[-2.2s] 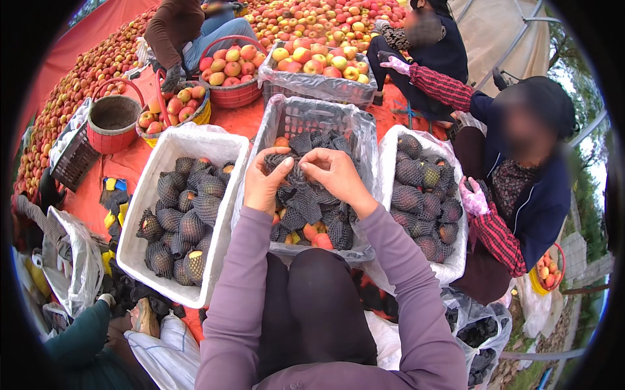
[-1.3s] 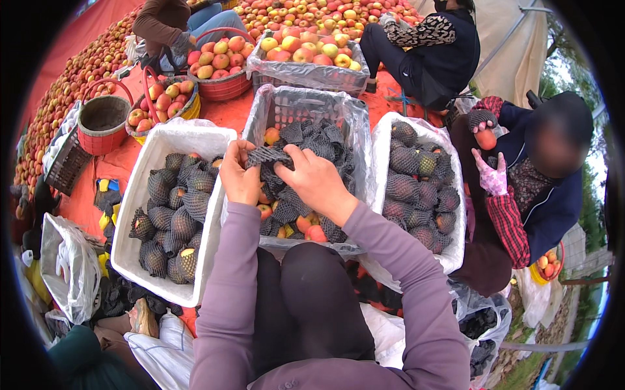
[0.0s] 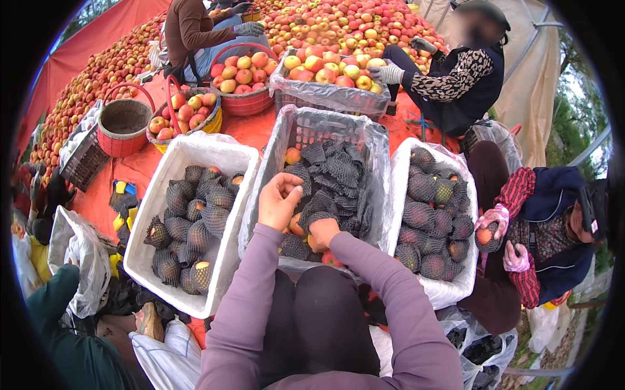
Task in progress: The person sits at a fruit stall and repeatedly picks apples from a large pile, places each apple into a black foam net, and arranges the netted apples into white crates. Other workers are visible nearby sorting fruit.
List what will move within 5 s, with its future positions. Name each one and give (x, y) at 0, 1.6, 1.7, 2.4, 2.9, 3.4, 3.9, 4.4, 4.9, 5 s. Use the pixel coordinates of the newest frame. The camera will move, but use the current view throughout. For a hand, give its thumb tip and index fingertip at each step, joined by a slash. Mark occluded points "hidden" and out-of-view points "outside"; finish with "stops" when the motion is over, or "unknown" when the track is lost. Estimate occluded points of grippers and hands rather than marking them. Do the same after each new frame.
black foam net: (318, 209) (265, 211) (247, 207) (195, 179) stops
yellow-green apple: hidden (265, 209) (249, 205) (195, 179) stops
black foam net: hidden hidden hidden (318, 205) (307, 198) (311, 179) (335, 220) (334, 197) (339, 186) (326, 196)
yellow-red apple: hidden hidden hidden (338, 243) (338, 243) (338, 243) (340, 240) (316, 214) (325, 210) (328, 214)
left hand: (297, 191)/(296, 184) (233, 196)/(249, 186) (227, 198)/(241, 188) (328, 187)/(325, 177) (287, 186)/(285, 169) (312, 215)/(320, 194) (311, 193)/(315, 197) (319, 199)/(303, 188) (288, 185)/(273, 180) (279, 185)/(270, 178)
right hand: (315, 245)/(317, 237) (282, 224)/(278, 177) (281, 228)/(274, 181) (326, 191)/(328, 182) (323, 187)/(328, 175) (340, 172)/(335, 164) (340, 241)/(338, 231) (323, 228)/(338, 217) (332, 213)/(330, 185) (350, 216)/(335, 191)

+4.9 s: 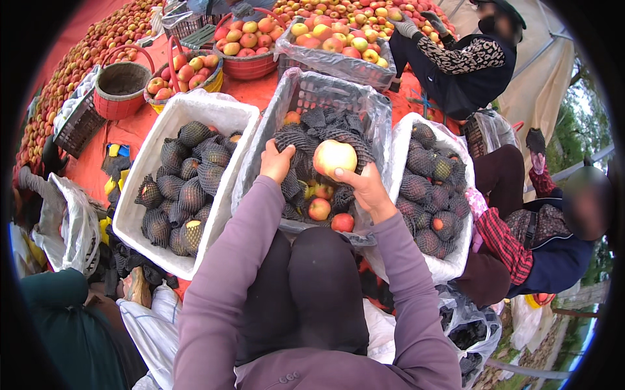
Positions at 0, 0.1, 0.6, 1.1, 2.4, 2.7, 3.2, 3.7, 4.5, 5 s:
black foam net: (347, 142) (334, 150) (310, 164) (274, 152) (160, 205) stops
yellow-red apple: (334, 159) (339, 161) (329, 163) (276, 152) (160, 205) stops
black foam net: hidden hidden hidden hidden (313, 139) (302, 143) (326, 124) (319, 198) (303, 153) (268, 165)
red-yellow apple: (319, 210) (319, 210) (319, 210) (319, 210) (319, 210) (319, 210) (319, 210) (317, 205) (309, 189) (296, 179)
left hand: (291, 143)/(276, 138) (282, 141)/(273, 136) (311, 158)/(306, 154) (263, 140)/(266, 129) (292, 142)/(284, 143) (283, 141)/(278, 133) (316, 160)/(311, 145) (311, 159)/(305, 141) (257, 153)/(272, 157) (246, 180)/(228, 191)
right hand: (337, 171)/(335, 144) (355, 174)/(340, 150) (365, 164)/(331, 139) (302, 166)/(298, 121) (332, 167)/(315, 154) (320, 168)/(314, 161) (346, 118)/(334, 107) (314, 217)/(313, 214) (328, 211)/(297, 160) (316, 174)/(291, 147)

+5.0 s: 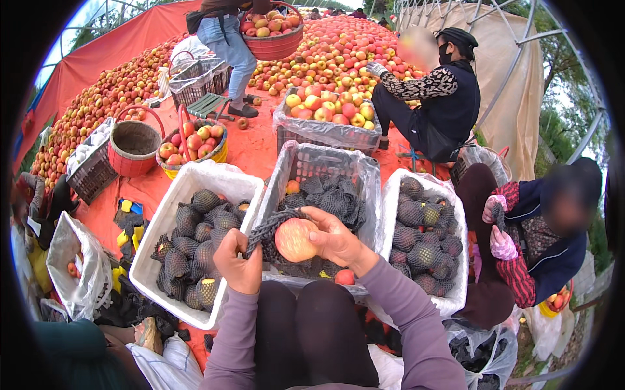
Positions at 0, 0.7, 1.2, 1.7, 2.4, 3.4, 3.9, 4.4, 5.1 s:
black foam net: (273, 230) (184, 245) (190, 276) stops
red-yellow apple: (296, 240) (184, 247) (190, 276) stops
black foam net: hidden hidden (321, 236) (312, 221) (311, 204) (330, 207) (280, 247) (247, 256) (203, 230)
red apple: (344, 278) (344, 278) (344, 278) (344, 278) (344, 278) (320, 224) (307, 251) (250, 258) (203, 230)
left hand: (255, 242)/(242, 252) (186, 242)/(176, 232) (275, 220)/(277, 215) (311, 226)/(317, 211) (317, 230)/(322, 203) (282, 212)/(287, 207) (271, 239)/(289, 224) (226, 246)/(239, 236) (267, 250)/(264, 236)
right hand: (311, 235)/(290, 215) (330, 226)/(324, 219) (336, 241)/(336, 237) (322, 227)/(321, 217) (329, 206)/(333, 204) (319, 244)/(321, 212) (333, 251)/(293, 228) (259, 273)/(247, 238) (314, 236)/(322, 231)

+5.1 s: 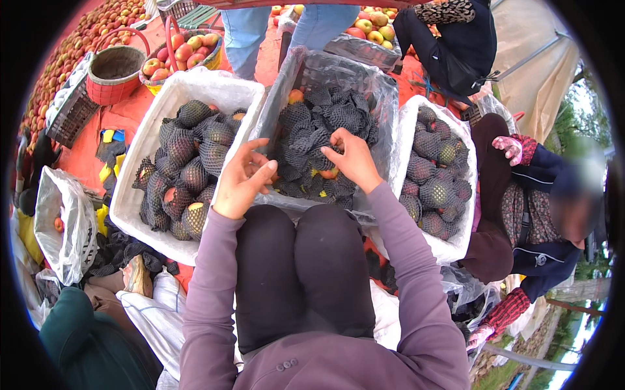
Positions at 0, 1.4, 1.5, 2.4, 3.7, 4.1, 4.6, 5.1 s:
black foam net: hidden (326, 115) (338, 115) (354, 154) (160, 158) (172, 166) stops
red-yellow apple: (329, 172) (329, 172) (329, 172) (343, 166) (162, 162) (172, 169) stops
black foam net: hidden hidden hidden hidden (292, 156) (302, 118) (330, 102) (335, 110)
left hand: (272, 164)/(267, 147) (314, 120)/(303, 109) (323, 128)/(318, 113) (305, 112)/(302, 118) (152, 146)/(147, 150) (300, 132)/(296, 113) (317, 107)/(311, 86) (340, 134)/(357, 101)
right hand: (326, 151)/(336, 146) (345, 132)/(339, 127) (347, 143)/(347, 136) (345, 174)/(346, 158) (299, 165)/(296, 154) (306, 129)/(314, 131) (357, 125)/(347, 114) (363, 104)/(362, 100)

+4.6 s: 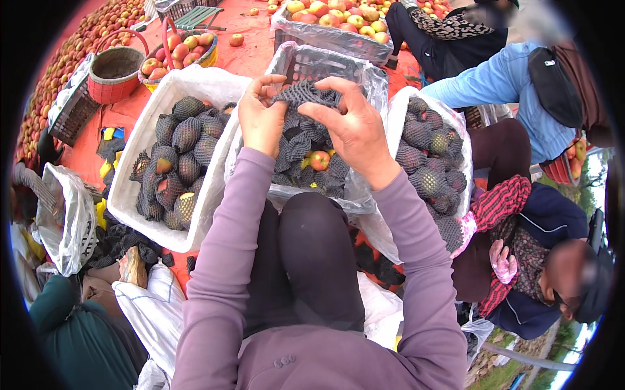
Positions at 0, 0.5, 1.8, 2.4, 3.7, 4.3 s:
black foam net: (307, 96) (311, 108) (294, 127) (302, 117) (165, 105) (165, 105)
yellow-red apple: (319, 160) (319, 160) (320, 118) (300, 118) (165, 105) (165, 105)
black foam net: hidden hidden hidden hidden (313, 107) (310, 143)
left hand: (290, 101)/(284, 80) (314, 127)/(328, 92) (287, 108)/(309, 111) (236, 152)/(224, 126) (307, 113)/(298, 96) (270, 110)/(301, 105)
right hand: (328, 116)/(315, 105) (337, 95)/(337, 92) (354, 120)/(321, 95) (288, 147)/(304, 95) (336, 121)/(343, 110) (343, 134)/(319, 114)

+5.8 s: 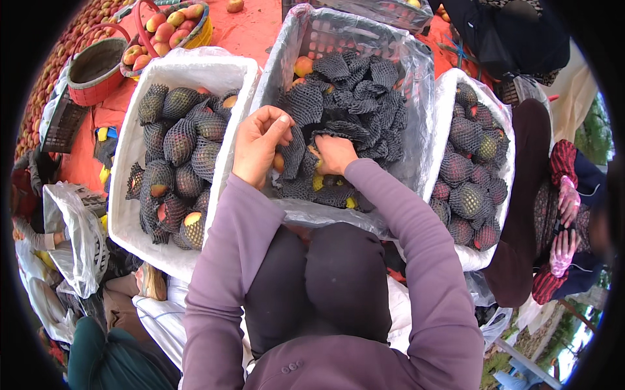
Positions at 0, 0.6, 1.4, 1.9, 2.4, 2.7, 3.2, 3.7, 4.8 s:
black foam net: (337, 134) (451, 117) (277, 284) (179, 181) (133, 193) (126, 230) stops
yellow-red apple: (316, 159) (338, 184) (338, 308) (182, 178) (134, 199) (127, 230) stops
black foam net: hidden hidden hidden hidden (334, 135) (360, 129) (356, 141) (301, 122) (344, 101)
yellow apple: hidden hidden hidden hidden (297, 188) (297, 188) (297, 188) (297, 188) (307, 122)
left hand: (288, 117)/(290, 122) (352, 186)/(302, 100) (277, 234)/(265, 242) (171, 186)/(160, 161) (113, 196)/(111, 193) (201, 153)/(199, 134) (363, 152)/(352, 115) (323, 153)/(343, 118) (315, 137)/(290, 100)
right hand: (323, 162)/(323, 144) (399, 121)/(389, 108) (393, 295)/(317, 204) (275, 172)/(268, 113) (333, 149)/(333, 123) (359, 140)/(374, 123) (367, 163)/(357, 136) (364, 146)/(360, 146) (304, 169)/(315, 133)

